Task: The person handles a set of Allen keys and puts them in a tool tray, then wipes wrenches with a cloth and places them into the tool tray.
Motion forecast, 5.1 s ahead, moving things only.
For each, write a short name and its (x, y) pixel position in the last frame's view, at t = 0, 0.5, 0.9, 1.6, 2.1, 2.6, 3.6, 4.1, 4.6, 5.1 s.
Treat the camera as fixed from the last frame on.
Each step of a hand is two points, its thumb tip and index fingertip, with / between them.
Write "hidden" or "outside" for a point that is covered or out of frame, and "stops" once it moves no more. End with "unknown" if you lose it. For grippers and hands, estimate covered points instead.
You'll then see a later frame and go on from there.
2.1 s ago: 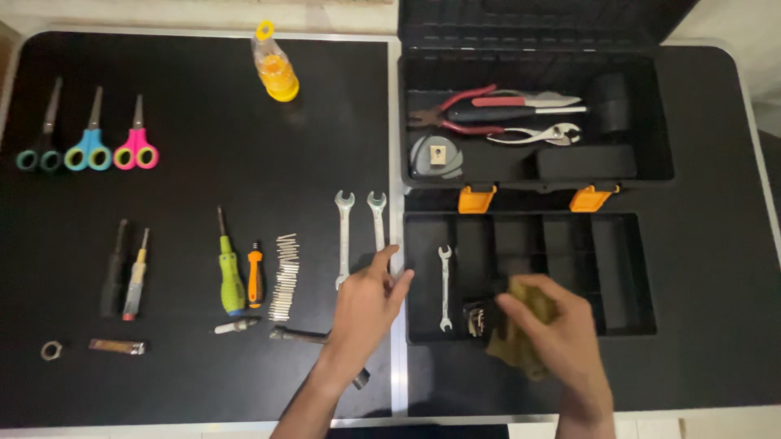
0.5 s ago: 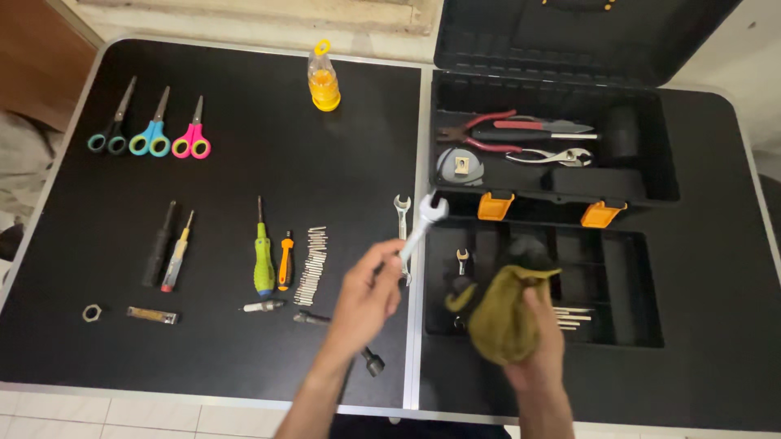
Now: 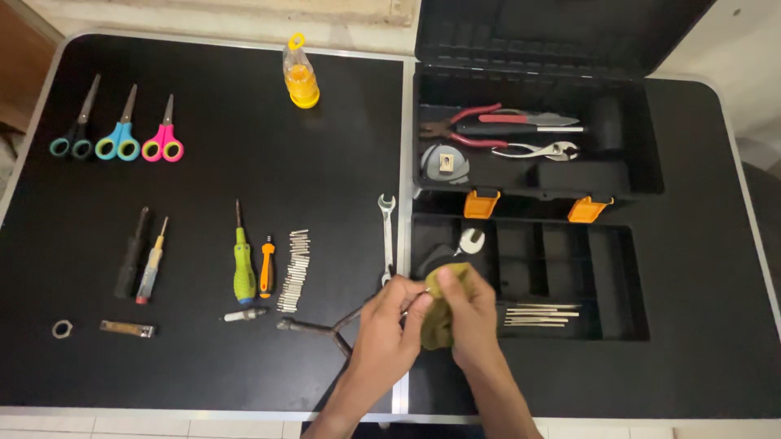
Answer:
olive green and black cloth: (442, 301) (433, 284) (482, 280) (467, 272) (466, 263) (455, 265) (494, 244) (438, 235) (422, 257) (418, 272)
silver open-ended wrench: (437, 276) (433, 260) (422, 281) (424, 253) (415, 246) (415, 233) (406, 240) (434, 246) (409, 235) (401, 256)
left hand: (426, 297)/(421, 292) (412, 291)/(410, 284) (393, 300)/(400, 286) (413, 262)/(419, 253) (387, 266)/(400, 241) (393, 254)/(405, 225) (395, 266)/(396, 251) (426, 273)/(421, 256) (410, 220)/(404, 219) (380, 231)/(375, 236)
right hand: (448, 272)/(439, 276) (435, 268)/(430, 271) (504, 242)/(492, 243) (489, 238)/(480, 238) (474, 245)/(464, 245) (483, 234)/(459, 219) (522, 217)/(509, 206) (451, 233)/(441, 230) (411, 248)/(409, 251) (413, 274)/(415, 257)

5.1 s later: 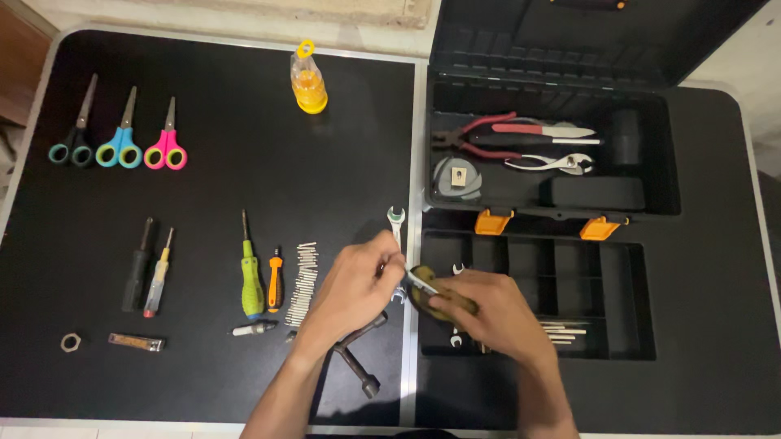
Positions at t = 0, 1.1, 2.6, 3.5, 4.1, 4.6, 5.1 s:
olive green and black cloth: (437, 298) (500, 248) (498, 264) (438, 267) (433, 272) (480, 253) (474, 275)
silver open-ended wrench: (421, 284) (431, 235) (426, 249) (442, 255) (444, 264) (437, 257) (428, 252)
left hand: (400, 259)/(395, 262) (390, 249)/(402, 257) (382, 252)/(397, 261) (406, 258)/(410, 262) (401, 260)/(410, 274) (399, 263)/(411, 268) (379, 259)/(393, 263)
right hand: (433, 300)/(434, 282) (505, 254)/(514, 228) (493, 252)/(507, 261) (432, 287)/(430, 256) (425, 280)/(423, 259) (506, 241)/(507, 223) (511, 246)/(511, 218)

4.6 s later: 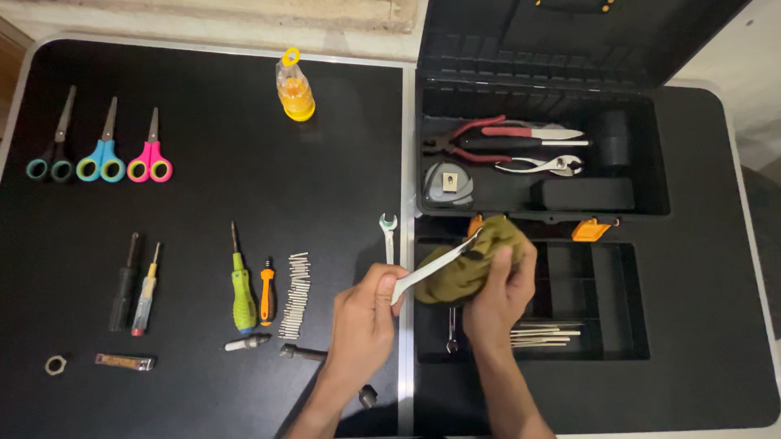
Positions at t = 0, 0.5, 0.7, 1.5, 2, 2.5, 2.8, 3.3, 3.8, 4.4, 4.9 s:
olive green and black cloth: (473, 261) (468, 282) (457, 298) (473, 322) (457, 315) (472, 323) (477, 332) (482, 297) (463, 305) (465, 299) (469, 294)
silver open-ended wrench: (431, 267) (421, 262) (429, 270) (423, 281) (424, 280) (421, 288) (413, 297) (410, 285) (423, 297) (432, 262) (451, 288)
left hand: (392, 274)/(405, 279) (372, 271)/(386, 274) (380, 277)/(392, 281) (399, 285)/(385, 292) (401, 283)/(384, 290) (399, 290)/(382, 295) (392, 300)/(375, 302) (387, 288)/(371, 297) (407, 300)/(389, 303) (404, 273)/(396, 281) (422, 297)/(414, 309)
right hand: (499, 249)/(499, 231) (504, 252)/(503, 225) (481, 260)/(473, 241) (493, 260)/(464, 268) (474, 281)/(471, 266) (477, 286)/(476, 285) (459, 314)/(468, 303) (508, 257)/(487, 251) (468, 270)/(460, 280) (507, 284)/(479, 234) (489, 267)/(480, 261)

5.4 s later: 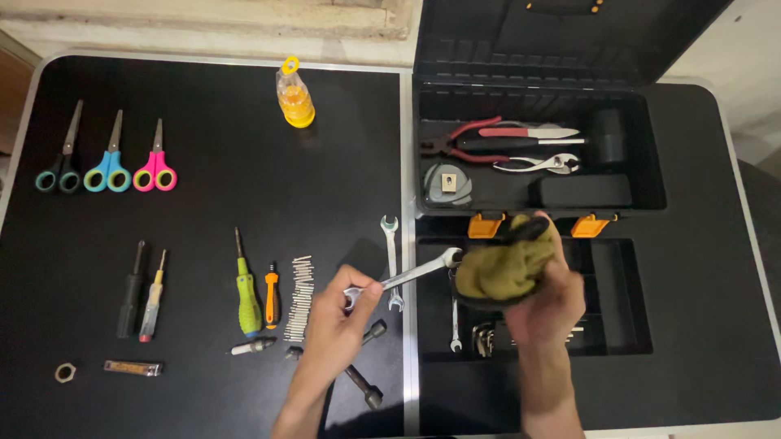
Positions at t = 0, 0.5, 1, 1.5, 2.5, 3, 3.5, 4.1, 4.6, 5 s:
olive green and black cloth: (503, 265) (452, 282) (507, 271) (431, 287) (425, 343) (442, 329) (426, 279) (415, 312) (423, 306) (459, 290)
silver open-ended wrench: (404, 277) (415, 300) (391, 269) (431, 261) (411, 302) (351, 269) (391, 275) (387, 281) (383, 269) (377, 258)
left hand: (378, 286)/(373, 295) (402, 302)/(388, 311) (352, 278)/(354, 286) (401, 294)/(400, 290) (416, 294)/(405, 292) (304, 227)/(318, 234) (384, 256)/(385, 261) (369, 247)/(372, 252) (354, 230)/(361, 236) (330, 224)/(339, 230)
right hand: (555, 259)/(536, 220) (452, 283)/(442, 250) (540, 248)/(533, 216) (435, 276)/(430, 243) (412, 342)/(404, 320) (433, 330)/(424, 313) (421, 284)/(441, 248) (397, 323)/(397, 284) (405, 319)/(425, 280) (462, 280)/(476, 254)

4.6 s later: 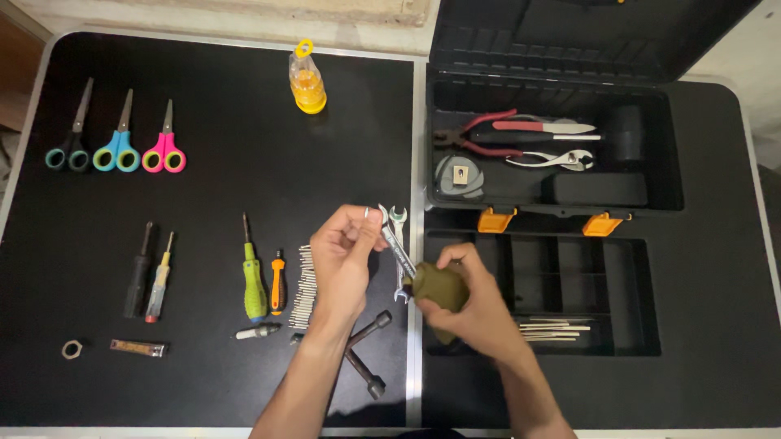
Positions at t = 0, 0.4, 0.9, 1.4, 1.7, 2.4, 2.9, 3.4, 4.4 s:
olive green and black cloth: (441, 295) (478, 281) (485, 297) (640, 303) (638, 308) (623, 306) (526, 298) (492, 285) (468, 252)
silver open-ended wrench: (402, 256) (396, 245) (434, 249) (457, 288) (460, 290) (454, 298) stops
silver open-ended wrench: (400, 255) (400, 255) (400, 255) (400, 255) (400, 255) (400, 255) (400, 255) (392, 251) (447, 268)
left hand: (376, 214)/(382, 221) (351, 207)/(360, 214) (417, 233)/(411, 214) (458, 272)/(449, 232) (464, 274)/(458, 233) (461, 265)/(457, 237) (416, 257)/(397, 249) (395, 251)/(382, 257) (432, 275)/(440, 268)
right hand: (421, 307)/(444, 269) (481, 271)/(496, 245) (486, 264)/(480, 252) (694, 266)/(673, 261) (681, 274)/(663, 257) (670, 270)/(649, 253) (556, 255)/(539, 242) (520, 256)/(501, 228) (467, 259)/(478, 235)

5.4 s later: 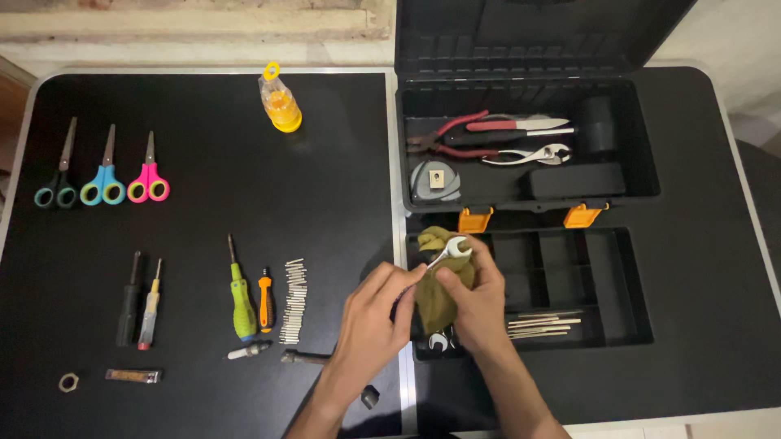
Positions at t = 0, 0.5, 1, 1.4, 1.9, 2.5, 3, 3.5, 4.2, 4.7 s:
olive green and black cloth: (442, 280) (443, 285) (452, 295) (449, 273) (457, 287) (428, 276) (427, 301) (437, 304) (431, 275) (467, 255)
silver open-ended wrench: (423, 273) (418, 283) (410, 297) (406, 281) (427, 293) (420, 260) (411, 276) (372, 256) (422, 239) (440, 265)
left hand: (413, 287)/(422, 266) (410, 298)/(419, 276) (403, 311)/(414, 288) (402, 294)/(407, 271) (424, 304)/(436, 280) (412, 278)/(418, 254) (403, 261)/(394, 248) (335, 216)/(335, 223) (411, 281)/(414, 267) (414, 297)/(421, 275)
right hand: (438, 271)/(449, 235) (450, 258)/(450, 245) (466, 242)/(460, 266) (479, 253)/(465, 217) (461, 247)/(457, 254) (435, 268)/(429, 236) (412, 279)/(408, 273) (414, 304)/(412, 276) (425, 262)/(427, 242) (487, 232)/(493, 211)

